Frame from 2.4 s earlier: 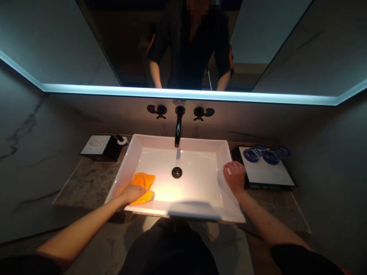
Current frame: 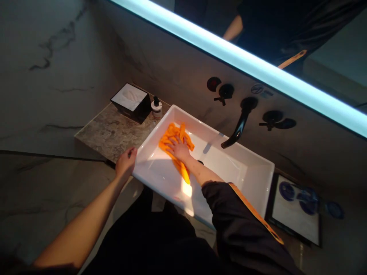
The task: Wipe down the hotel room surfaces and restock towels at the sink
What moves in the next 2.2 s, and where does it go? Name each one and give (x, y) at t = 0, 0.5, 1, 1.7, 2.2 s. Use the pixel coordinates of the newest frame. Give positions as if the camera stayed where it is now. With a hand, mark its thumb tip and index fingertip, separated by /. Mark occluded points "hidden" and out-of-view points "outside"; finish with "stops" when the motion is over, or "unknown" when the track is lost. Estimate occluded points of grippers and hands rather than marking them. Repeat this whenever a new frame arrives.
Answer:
orange cleaning cloth: (177, 147) (214, 169) (196, 167) (220, 177) hidden
left hand: (135, 151)/(135, 150) (136, 151)/(138, 154) (136, 151)/(137, 154) (136, 151)/(137, 156) (136, 153)/(139, 157)
right hand: (168, 152)/(165, 146) (207, 170)/(205, 163) (189, 168)/(189, 160) (211, 178)/(210, 170) unknown

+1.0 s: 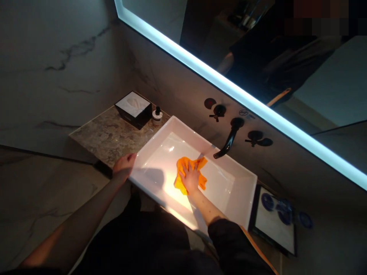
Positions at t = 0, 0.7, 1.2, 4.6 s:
orange cleaning cloth: (190, 175) (211, 186) hidden (130, 149)
right hand: (183, 175)/(183, 167) (203, 186)/(202, 179) unknown

